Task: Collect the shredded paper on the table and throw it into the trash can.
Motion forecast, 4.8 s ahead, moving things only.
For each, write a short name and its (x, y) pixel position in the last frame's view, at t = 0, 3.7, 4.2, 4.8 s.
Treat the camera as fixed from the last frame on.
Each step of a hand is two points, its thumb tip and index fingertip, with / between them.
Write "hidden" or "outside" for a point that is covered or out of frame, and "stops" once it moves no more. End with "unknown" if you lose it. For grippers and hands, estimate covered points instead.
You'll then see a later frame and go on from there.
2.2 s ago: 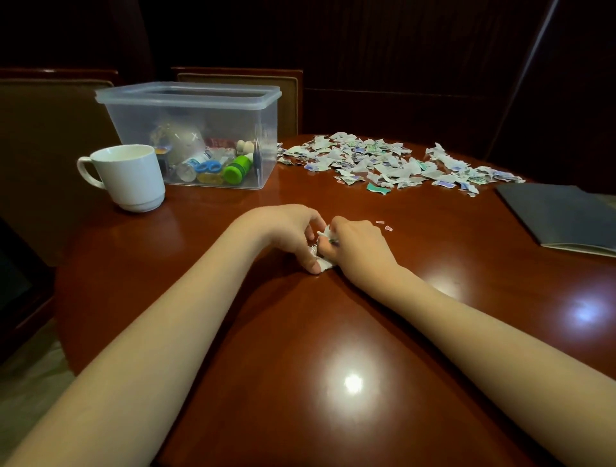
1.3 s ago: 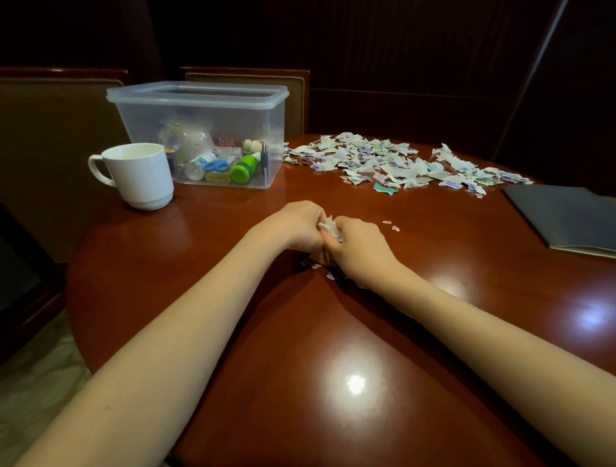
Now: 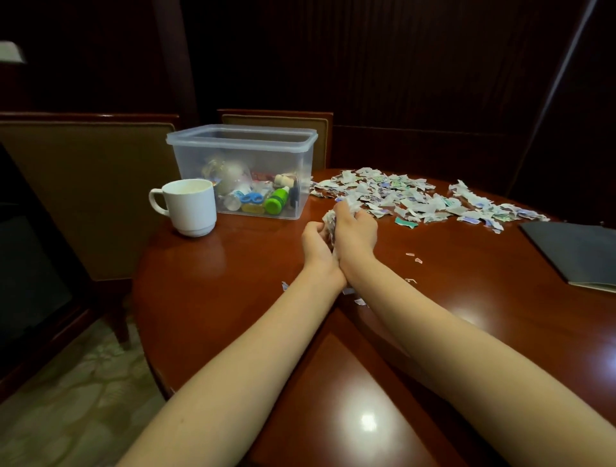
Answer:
handful of shredded paper: (334, 223) hidden outside outside

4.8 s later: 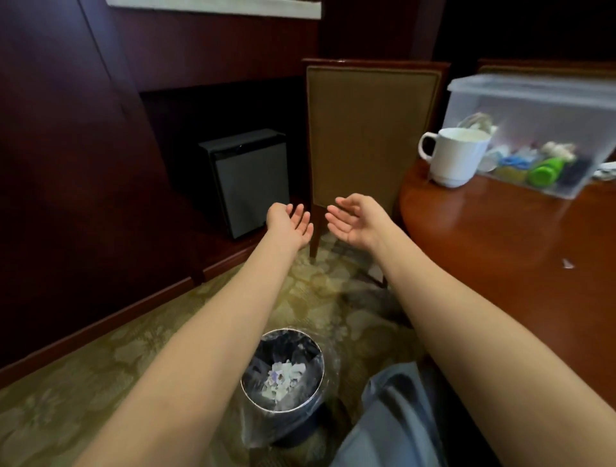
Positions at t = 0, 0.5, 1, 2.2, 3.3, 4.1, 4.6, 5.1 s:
left hand: (288, 213)/(296, 206) (425, 186)/(440, 181) (600, 214)/outside outside outside outside (607, 295)/outside outside
right hand: (340, 205)/(334, 202) (491, 183)/(488, 180) outside outside outside outside outside outside

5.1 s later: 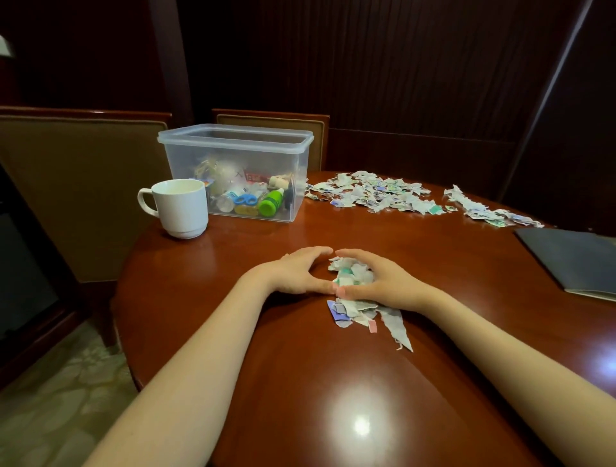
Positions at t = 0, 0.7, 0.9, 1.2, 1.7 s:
handful of shredded paper: (356, 287) (378, 266) (386, 264) (382, 269) (373, 288)
left hand: (342, 288)/(336, 248) (393, 316)/(361, 233) (396, 302)/(370, 242) (387, 294)/(369, 239) (375, 317)/(367, 250)
right hand: (331, 289)/(329, 251) (387, 237)/(373, 224) (400, 246)/(381, 237) (399, 248)/(379, 249) (380, 252)/(382, 266)

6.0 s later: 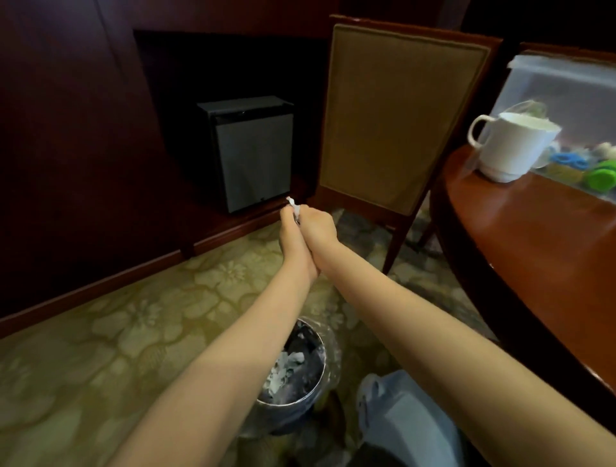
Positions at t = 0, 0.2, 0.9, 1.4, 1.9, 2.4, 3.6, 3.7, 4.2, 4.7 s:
handful of shredded paper: (295, 212) (278, 244) (277, 306) (280, 331) (281, 337) (287, 360) hidden hidden hidden hidden
left hand: (297, 208)/(311, 219) (280, 241)/(289, 253) (272, 300)/(281, 303) (269, 323)/(278, 320) (267, 327)/(280, 326) (260, 301)/(265, 309) (444, 145)/(457, 138) (494, 145)/(511, 136) outside outside
right hand: (294, 210)/(292, 221) (282, 246)/(279, 254) (276, 307)/(267, 308) (284, 326)/(276, 335) (291, 328)/(281, 339) (302, 303)/(296, 316) (532, 154)/(508, 159) (577, 161)/(544, 165) outside outside

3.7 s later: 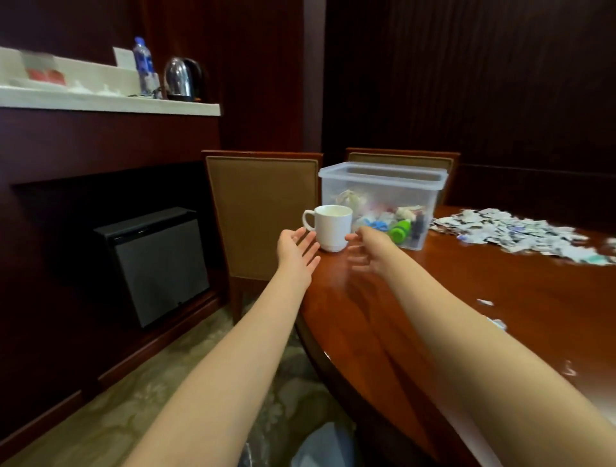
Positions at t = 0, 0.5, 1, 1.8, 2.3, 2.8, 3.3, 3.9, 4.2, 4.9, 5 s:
handful of shredded paper: hidden hidden hidden outside outside outside (557, 247) (538, 254) (529, 266) (524, 282) (523, 285)
left hand: (298, 237)/(310, 228) (446, 245)/(460, 244) outside (601, 286)/(614, 281) (582, 268)/(588, 252) (576, 268)/(579, 251) (557, 255)/(530, 230) (537, 266)/(523, 251) (535, 283)/(522, 266) (504, 276)/(509, 278) (498, 269)/(508, 280)
right hand: (356, 234)/(341, 240) (500, 261)/(481, 263) outside outside outside outside (552, 255)/(548, 248) (543, 265)/(537, 253) (536, 276)/(529, 260) (564, 289)/(543, 268) (569, 283)/(543, 270)

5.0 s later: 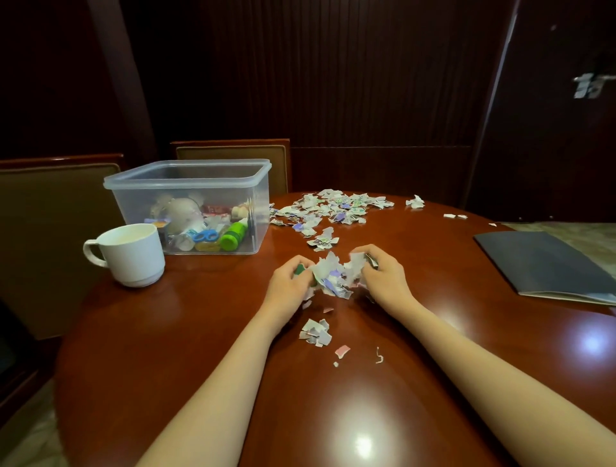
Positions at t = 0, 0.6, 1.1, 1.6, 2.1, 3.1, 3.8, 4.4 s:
handful of shredded paper: (334, 274) (333, 276) (334, 274) (344, 275) (317, 266) (218, 274) outside outside
left hand: (312, 264)/(320, 275) (324, 283)/(311, 285) (334, 279)/(307, 251) (335, 277)/(331, 272) (305, 247)/(312, 264) (192, 265)/(212, 264) outside outside
right hand: (369, 260)/(349, 254) (343, 266)/(353, 290) (350, 262)/(372, 239) (365, 259)/(373, 271) (380, 255)/(371, 260) (215, 257)/(223, 252) outside outside

